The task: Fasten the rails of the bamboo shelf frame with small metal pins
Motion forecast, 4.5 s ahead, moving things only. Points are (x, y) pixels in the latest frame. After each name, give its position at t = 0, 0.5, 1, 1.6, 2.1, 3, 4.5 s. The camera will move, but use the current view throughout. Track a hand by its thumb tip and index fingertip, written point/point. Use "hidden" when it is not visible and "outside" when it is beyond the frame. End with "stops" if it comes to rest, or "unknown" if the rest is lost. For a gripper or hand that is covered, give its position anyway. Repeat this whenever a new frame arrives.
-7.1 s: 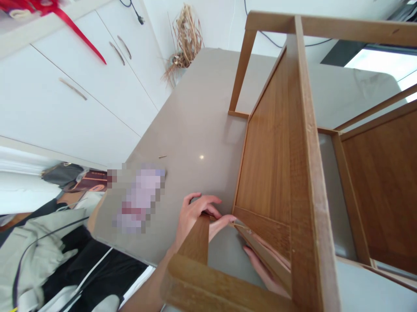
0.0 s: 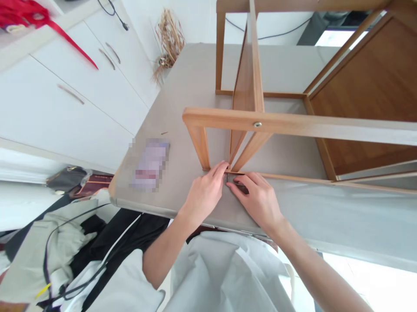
left hand: (221, 177)/(228, 165) (222, 175)/(230, 169) (224, 178)/(231, 169) (223, 178)/(230, 169) (224, 177)/(231, 169) (225, 177)/(231, 169) (218, 178)/(222, 180)
right hand: (231, 184)/(234, 183) (232, 184)/(235, 183) (233, 184)/(236, 183) (236, 186)/(232, 185) (239, 188)/(232, 186) stops

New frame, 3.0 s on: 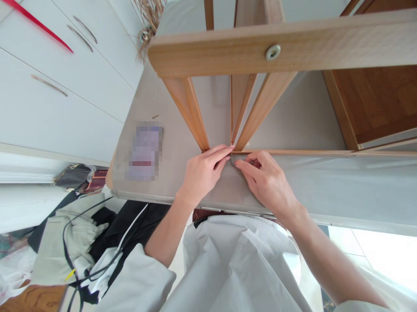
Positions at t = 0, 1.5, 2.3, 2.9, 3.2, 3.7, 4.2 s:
left hand: (227, 158)/(234, 149) (219, 159)/(224, 161) (224, 157)/(228, 157) stops

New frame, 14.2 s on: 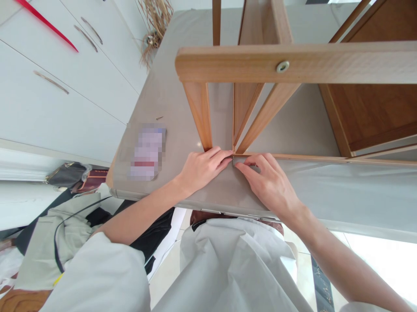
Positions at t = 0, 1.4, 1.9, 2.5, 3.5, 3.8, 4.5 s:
left hand: (229, 158)/(229, 153) (228, 158)/(229, 153) (228, 158)/(229, 153) (224, 160)/(226, 158) (212, 156)/(211, 149) stops

